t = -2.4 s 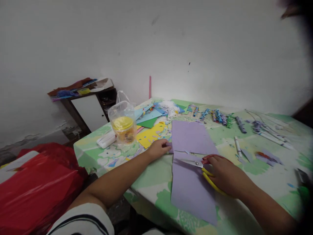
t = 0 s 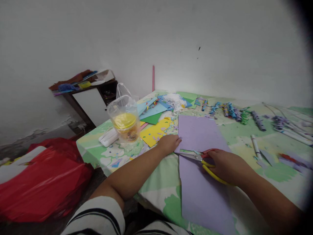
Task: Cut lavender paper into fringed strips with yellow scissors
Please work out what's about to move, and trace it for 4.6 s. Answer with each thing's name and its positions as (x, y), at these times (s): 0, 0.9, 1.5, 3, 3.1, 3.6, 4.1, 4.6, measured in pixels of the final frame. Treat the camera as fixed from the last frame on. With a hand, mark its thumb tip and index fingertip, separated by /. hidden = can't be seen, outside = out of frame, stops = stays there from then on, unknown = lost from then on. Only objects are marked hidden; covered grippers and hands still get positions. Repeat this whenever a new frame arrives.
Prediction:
scissors with yellow and red handles: (202, 159) (198, 160) hidden (243, 185) (241, 182) (241, 184) stops
small lavender paper strip: (178, 147) (178, 147) (188, 148) (215, 163) (217, 165) (217, 168) (218, 170) (216, 168)
left hand: (181, 140)/(177, 143) (180, 139)/(177, 144) (199, 138)/(191, 140) (221, 167)/(220, 169) (223, 173)/(223, 175) (226, 175)/(227, 179) (228, 177)/(227, 182) (230, 178)/(222, 181)

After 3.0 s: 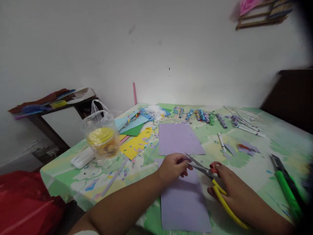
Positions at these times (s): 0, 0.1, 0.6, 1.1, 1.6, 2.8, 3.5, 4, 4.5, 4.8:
left hand: (190, 163)/(190, 165) (192, 168)/(193, 170) (194, 169)/(195, 173) (195, 171)/(195, 176) (196, 171)/(192, 175) (188, 163)/(189, 168) (191, 170)/(190, 178) (193, 168)/(191, 175) (191, 164)/(191, 170) (192, 168)/(195, 177)
right hand: (207, 185)/(208, 170) (207, 185)/(207, 170) (207, 187)/(206, 169) (208, 190)/(206, 173) (208, 189)/(207, 175) (209, 186)/(208, 173) (209, 190)/(206, 174) (211, 188)/(208, 176) (211, 189)/(209, 176) (210, 191)/(207, 176)

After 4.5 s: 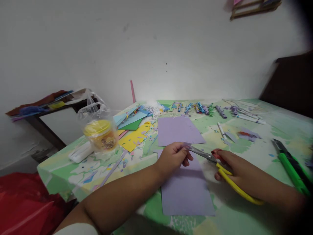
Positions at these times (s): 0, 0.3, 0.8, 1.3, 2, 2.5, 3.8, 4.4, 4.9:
scissors with yellow and red handles: (216, 161) (214, 163) (214, 162) (213, 161) (214, 164) (215, 163) (214, 166) stops
small lavender paper strip: (187, 146) (189, 150) (188, 150) (187, 148) (191, 154) (191, 153) (191, 152) (189, 150) (193, 153)
left hand: (191, 149)/(191, 155) (192, 153)/(195, 161) (194, 155)/(195, 159) (193, 151)/(193, 158) (191, 159)/(193, 166) (195, 157)/(194, 162) (192, 158)/(193, 163) (196, 154)/(191, 160) (196, 158)/(194, 163)
right hand: (213, 174)/(210, 162) (212, 176)/(209, 163) (213, 174)/(210, 163) (213, 174)/(210, 161) (212, 178)/(210, 164) (214, 176)/(216, 166) (212, 179)/(212, 170) (215, 179)/(213, 166) (214, 180)/(212, 171)

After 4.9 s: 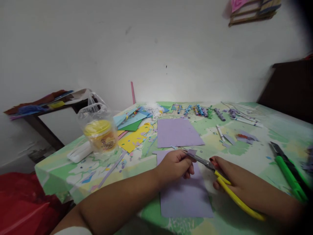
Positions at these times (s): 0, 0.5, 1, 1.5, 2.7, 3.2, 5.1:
small lavender paper strip: (191, 155) (191, 153) (191, 153) (188, 149) (188, 147) (190, 152) (194, 154)
left hand: (194, 160)/(193, 164) (193, 158)/(192, 164) (191, 161)/(192, 165) (191, 156)/(191, 162) (195, 149)/(189, 158) (202, 161)/(196, 162) (198, 161)/(194, 164)

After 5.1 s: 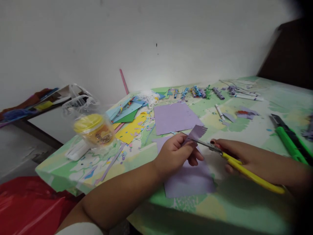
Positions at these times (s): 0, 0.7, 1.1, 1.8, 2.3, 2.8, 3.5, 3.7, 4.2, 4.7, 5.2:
scissors with yellow and red handles: hidden (220, 148) (217, 148) (216, 148) (218, 147) (217, 149) (218, 148) (218, 149) (219, 152) (217, 155) (216, 153)
small lavender paper strip: (194, 136) (194, 133) (191, 132) (192, 136) (190, 131) (193, 133) (195, 132) (192, 130) (196, 136) (195, 139) (193, 138)
left hand: (199, 142)/(195, 145) (193, 139)/(195, 147) (196, 138)/(192, 146) (197, 143)/(194, 147) (192, 139)/(193, 146) (193, 144)/(196, 149) (195, 143)/(196, 149) (192, 140)/(194, 147) (198, 146)/(197, 155) (195, 150)/(198, 156) (191, 153)/(193, 158)

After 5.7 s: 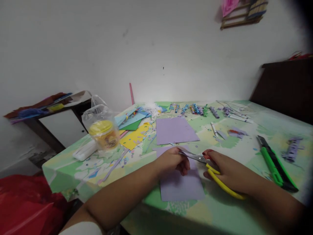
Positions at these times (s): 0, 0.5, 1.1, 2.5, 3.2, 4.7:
small lavender paper strip: (184, 152) (185, 151) (184, 150) (183, 156) (183, 151) (184, 140)
left hand: (188, 160)/(187, 156) (189, 155)/(184, 153) (181, 151)/(186, 153) (185, 157)/(186, 152) (184, 152)/(183, 151) (182, 148)/(179, 151)
right hand: (205, 175)/(203, 162) (204, 172)/(204, 160) (203, 169)/(202, 160) (208, 162)/(210, 152) (206, 166)/(206, 159) (210, 174)/(205, 168)

